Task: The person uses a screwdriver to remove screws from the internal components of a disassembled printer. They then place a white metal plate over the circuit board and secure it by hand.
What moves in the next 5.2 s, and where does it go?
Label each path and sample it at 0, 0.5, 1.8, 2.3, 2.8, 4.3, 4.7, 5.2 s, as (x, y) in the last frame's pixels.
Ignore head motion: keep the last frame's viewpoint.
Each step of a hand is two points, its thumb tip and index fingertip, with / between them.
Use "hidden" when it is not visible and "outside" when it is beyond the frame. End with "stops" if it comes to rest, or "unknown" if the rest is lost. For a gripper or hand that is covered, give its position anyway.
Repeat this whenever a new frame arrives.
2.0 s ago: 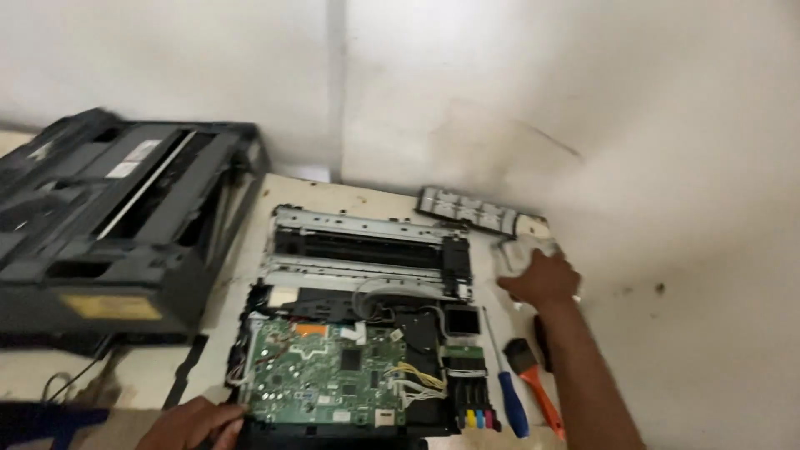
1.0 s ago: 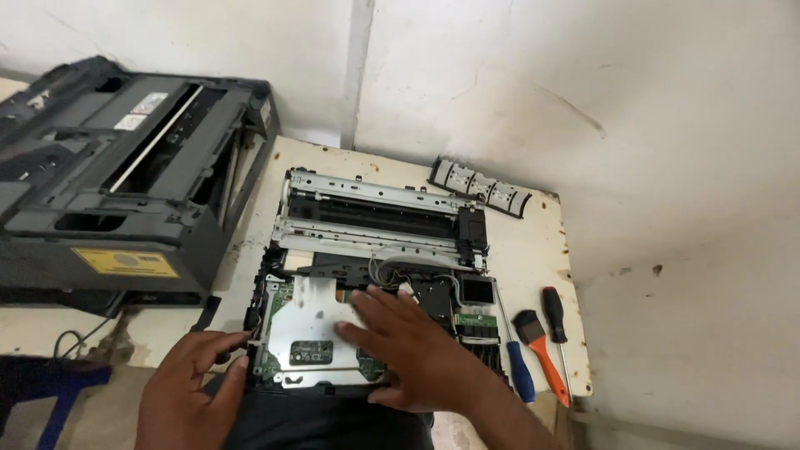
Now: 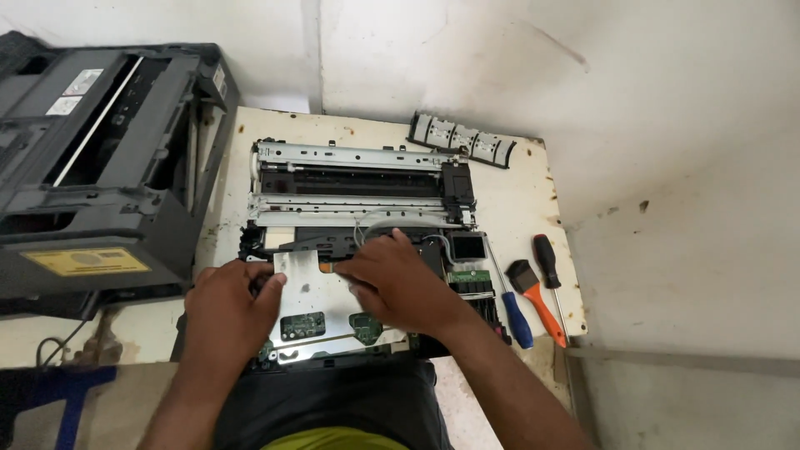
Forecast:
white metal shield plate: (328, 304) (335, 300) (326, 302) (358, 319) (426, 339) (345, 319) (333, 323) (335, 315)
left hand: (281, 279)/(269, 273) (276, 273)/(271, 267) (268, 272)/(270, 270) (339, 258)/(351, 263) (429, 328)/(462, 316) (316, 364)/(283, 298) (314, 356)/(274, 297) (314, 350)/(274, 293)
right hand: (349, 288)/(339, 268) (398, 324)/(397, 287) (381, 358)/(368, 262) (440, 398)/(409, 345) (421, 342)/(407, 318) (410, 343)/(418, 298) (419, 344)/(429, 298) (432, 340)/(436, 314)

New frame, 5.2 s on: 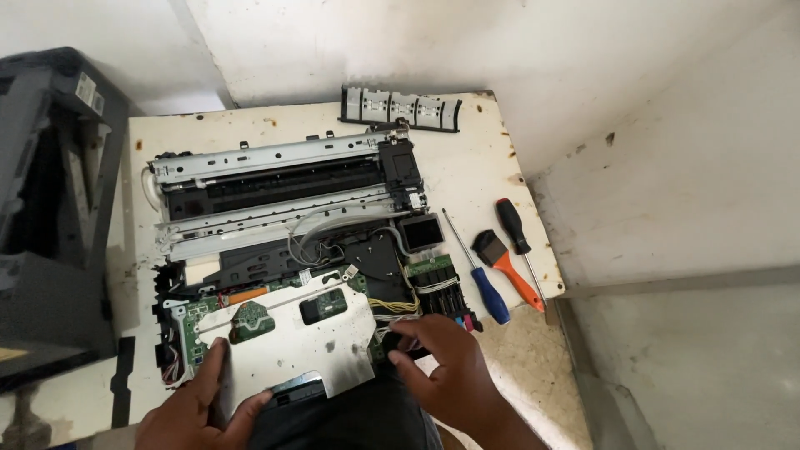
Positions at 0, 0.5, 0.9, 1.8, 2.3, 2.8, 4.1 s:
white metal shield plate: (290, 340) (287, 338) (290, 341) (296, 342) (296, 345) (304, 344) (209, 387)
left hand: (270, 387)/(215, 330) (260, 388)/(210, 327) (251, 401)/(204, 333) (211, 430)/(195, 380) (221, 441)/(215, 410) (217, 448)/(225, 413) (173, 364)/(206, 322)
right hand: (394, 354)/(393, 324) (366, 381)/(366, 335) (352, 383)/(349, 348) (356, 381)/(356, 360) (369, 378)/(371, 358) (394, 360)/(392, 335) (390, 409)/(372, 331)

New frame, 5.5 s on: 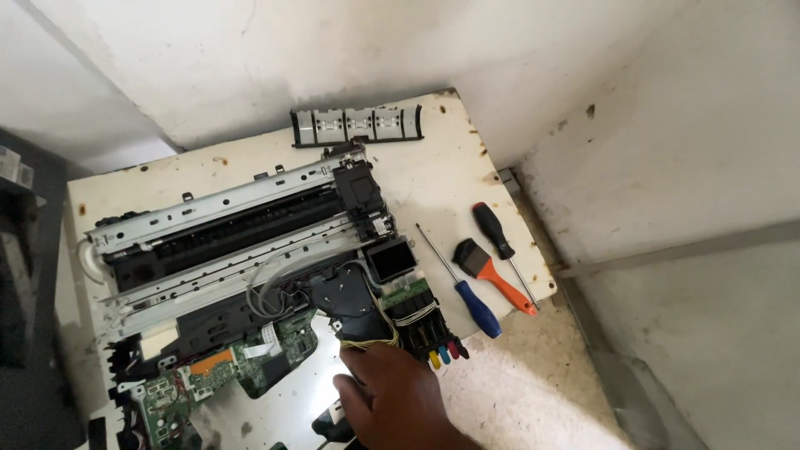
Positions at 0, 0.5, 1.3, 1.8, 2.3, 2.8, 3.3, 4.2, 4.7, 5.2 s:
white metal shield plate: (278, 406) (287, 403) (277, 400) (304, 394) (302, 389) (280, 391) (252, 399) (251, 396) stops
right hand: (340, 382)/(347, 373) (331, 392)/(327, 359) (341, 369)/(339, 335) (348, 401)/(351, 332) outside/(350, 337) outside/(318, 353) (318, 432)/(319, 357) (331, 430)/(320, 383) (328, 434)/(317, 389) (322, 435)/(313, 386)

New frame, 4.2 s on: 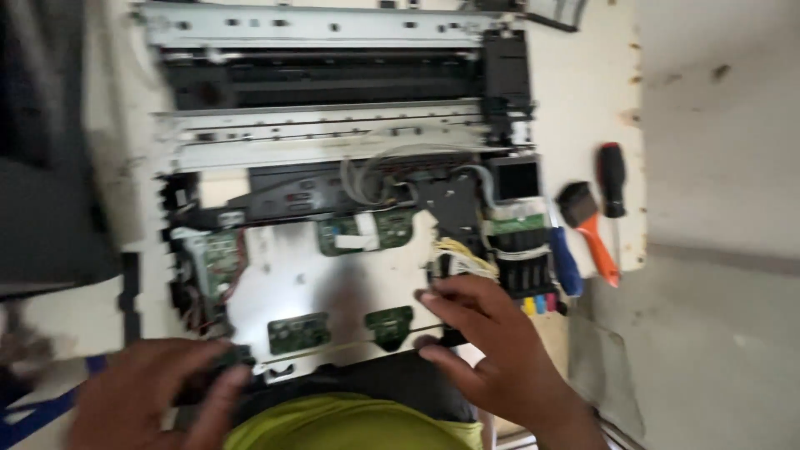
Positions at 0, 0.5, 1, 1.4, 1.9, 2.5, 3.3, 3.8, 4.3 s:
long black plastic strip: (350, 363) (350, 363) (350, 363) (350, 363) hidden hidden hidden (371, 414) (392, 369)
left hand: (231, 357)/(217, 329) (265, 367)/(258, 381) (259, 358)/(260, 382) (264, 359)/(262, 370) (269, 361)/(258, 356) (263, 429)/(253, 398) (262, 364)/(251, 321) (292, 447)/(299, 398) (299, 374)/(295, 373)
right hand: (418, 352)/(418, 300) (407, 351)/(409, 304) (402, 352)/(407, 300) (404, 348)/(416, 295) (456, 343)/(468, 316) (382, 401)/(369, 346) (390, 396)/(388, 356) (455, 416)/(458, 382) (479, 372)/(482, 355)

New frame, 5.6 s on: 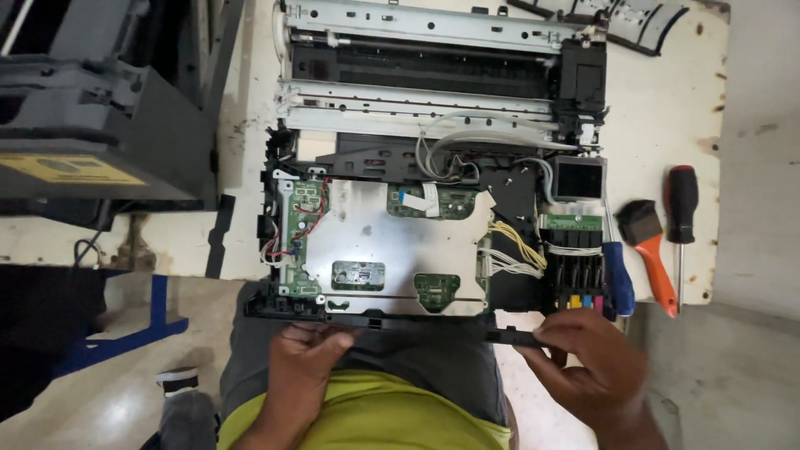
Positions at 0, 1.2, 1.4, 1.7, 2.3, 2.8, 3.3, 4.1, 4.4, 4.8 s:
long black plastic strip: (431, 329) (418, 330) (418, 326) (414, 329) (422, 335) (418, 328) (413, 323) (410, 319) (409, 315) (408, 310)
left hand: (342, 329)/(316, 358) (292, 315)/(295, 347) (285, 337)/(245, 318) (278, 331)/(284, 296) (281, 334)/(251, 285) (293, 352)/(246, 290) (330, 330)/(323, 300) (316, 331)/(293, 307) (314, 330)/(279, 323) (302, 334)/(277, 321)
right hand: (516, 343)/(534, 332) (507, 350)/(512, 332) (508, 351)/(512, 333) (509, 349)/(511, 332) (514, 352)/(516, 335) (510, 353)/(515, 335) (503, 349)/(509, 332) (528, 326)/(554, 308) (529, 322)/(556, 307) (531, 319)/(554, 306)

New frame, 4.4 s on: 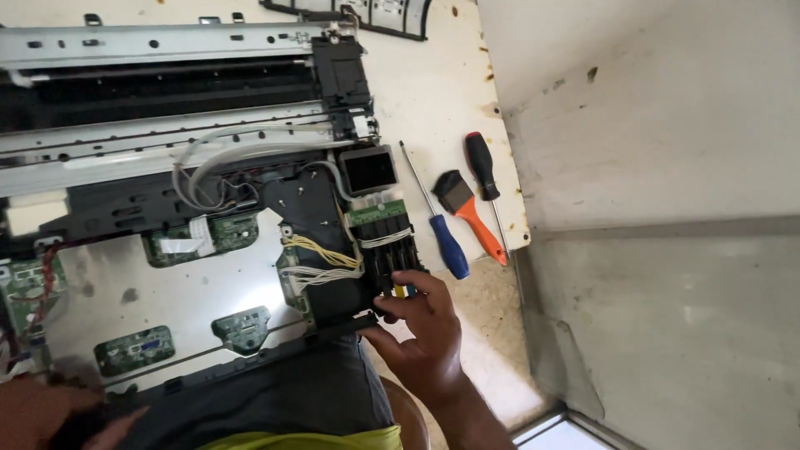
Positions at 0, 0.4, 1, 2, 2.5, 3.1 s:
long black plastic strip: (248, 361) (247, 356) (282, 348) (280, 351) (285, 355) (258, 358)
left hand: (145, 419)/(94, 429) (136, 428)/(95, 426) (221, 376)/(191, 336) (244, 373)/(217, 328) (243, 375)/(219, 326) (189, 407)/(148, 326)
right hand: (361, 326)/(382, 302) (362, 322)/(379, 302) (344, 325)/(374, 293) (325, 333)/(377, 302) (321, 336)/(375, 302) (326, 331)/(375, 298)

